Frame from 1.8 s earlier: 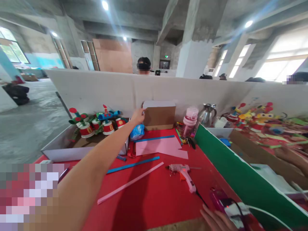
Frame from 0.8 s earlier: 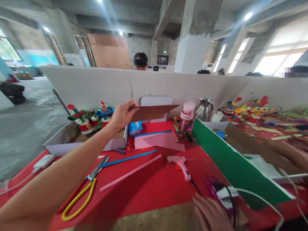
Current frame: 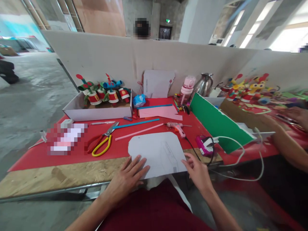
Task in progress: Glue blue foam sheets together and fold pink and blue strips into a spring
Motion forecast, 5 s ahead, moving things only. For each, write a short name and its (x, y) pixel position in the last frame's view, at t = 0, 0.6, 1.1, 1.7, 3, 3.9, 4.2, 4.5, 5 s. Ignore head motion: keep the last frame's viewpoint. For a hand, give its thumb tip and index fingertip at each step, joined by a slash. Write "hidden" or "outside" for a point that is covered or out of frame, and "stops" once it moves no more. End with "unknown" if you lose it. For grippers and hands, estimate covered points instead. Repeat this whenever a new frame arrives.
white and brown cardboard piece: (157, 154) (157, 152) (156, 151) (157, 152) (156, 139) (161, 85) stops
left hand: (138, 176)/(148, 167) (139, 175)/(149, 167) (145, 174)/(151, 160) (149, 175)/(150, 155) (134, 152)/(147, 145) (148, 89)/(153, 84) (154, 107)/(155, 106) (155, 114)/(154, 106) (158, 125)/(163, 121)
right hand: (182, 158)/(182, 155) (150, 165)/(151, 148) (151, 166)/(152, 148) (153, 179)/(152, 151) (169, 176)/(167, 146) (177, 151)/(171, 148) (177, 153)/(170, 149) (164, 151)/(158, 150) (172, 147)/(166, 147)

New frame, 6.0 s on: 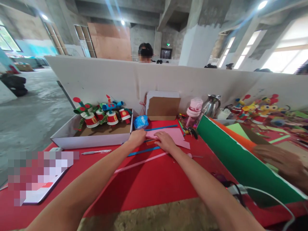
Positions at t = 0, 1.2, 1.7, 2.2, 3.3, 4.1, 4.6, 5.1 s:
pink foam sheet: (167, 136) (168, 131) (170, 129) stops
left hand: (143, 134)/(144, 136) (144, 141)/(144, 143) (141, 137)/(142, 140) (142, 133)/(142, 135) (149, 139)/(149, 140) (141, 137)/(142, 140) (142, 137)/(144, 138) (143, 132)/(143, 126)
right hand: (156, 141)/(154, 136) (155, 137)/(154, 134) (155, 131)/(154, 132) (153, 137)/(153, 133) (153, 133)/(153, 132) (154, 130)/(151, 128) stops

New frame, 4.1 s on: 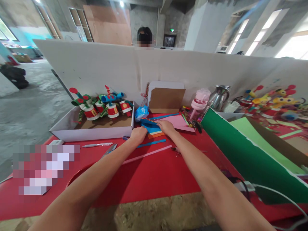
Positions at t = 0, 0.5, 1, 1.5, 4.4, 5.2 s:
blue foam sheet: (151, 127) (152, 127) (152, 128) (152, 127) (151, 129) (149, 148)
left hand: (143, 131)/(144, 133) (144, 130)/(146, 132) (145, 125)/(145, 119) (144, 126)/(143, 123) (149, 125)/(152, 127) (146, 174)/(139, 193)
right hand: (157, 124)/(153, 121) (157, 123)/(154, 123) (157, 123)/(154, 122) (158, 123)/(155, 121) (150, 125)/(146, 121) (151, 122)/(144, 117)

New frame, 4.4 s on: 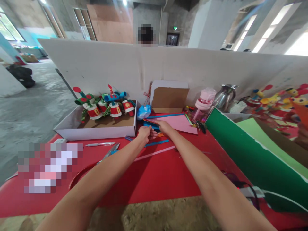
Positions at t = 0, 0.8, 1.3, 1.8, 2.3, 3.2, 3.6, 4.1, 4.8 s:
blue foam sheet: (153, 129) (152, 150) (144, 167) (132, 194) outside (158, 186) (159, 187) (158, 191) (158, 185)
pink foam sheet: (176, 123) (174, 123) (173, 124) (168, 133) stops
left hand: (152, 125)/(155, 128) (149, 177)/(141, 196) unknown
right hand: (153, 125)/(148, 121) (153, 122)/(147, 117) (154, 136)/(149, 125) (146, 151)/(143, 142) (189, 225)/(172, 215) (149, 190)/(148, 196) (147, 199)/(149, 206) (142, 203)/(144, 194) (143, 203)/(142, 203)

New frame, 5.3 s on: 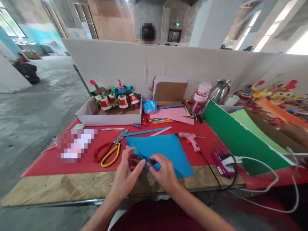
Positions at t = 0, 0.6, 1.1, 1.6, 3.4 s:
blue foam sheet: (161, 152) (138, 154) (152, 152) (157, 157) hidden
blue foam sheet: hidden (157, 151) (170, 80) hidden hidden
left hand: (144, 160)/(137, 150) (138, 157)/(132, 152) (130, 156)/(123, 153) (134, 159)/(129, 157) unknown
right hand: (148, 162)/(148, 164) (160, 150)/(158, 147) (179, 100)/(173, 89) unknown

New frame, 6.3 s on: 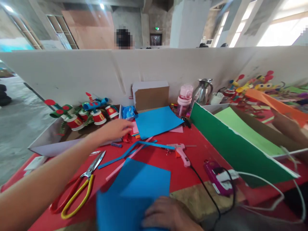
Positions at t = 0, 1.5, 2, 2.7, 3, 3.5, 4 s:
blue foam sheet: (135, 192) (138, 200) stops
blue foam strip: (152, 144) (161, 165) (161, 180) (181, 127) (176, 125) (162, 132) (153, 134)
left hand: (131, 129)/(134, 128) (140, 185)/(139, 177) (146, 196)/(146, 214) (126, 142)/(130, 144) (148, 137)/(148, 134) (140, 138)/(140, 139) outside/(111, 214)
right hand: (151, 228)/(144, 225) (155, 169)/(152, 167) (145, 196)/(144, 188) (174, 124)/(174, 129) (180, 121)/(180, 124) (171, 122)/(171, 122) (168, 164)/(165, 162)

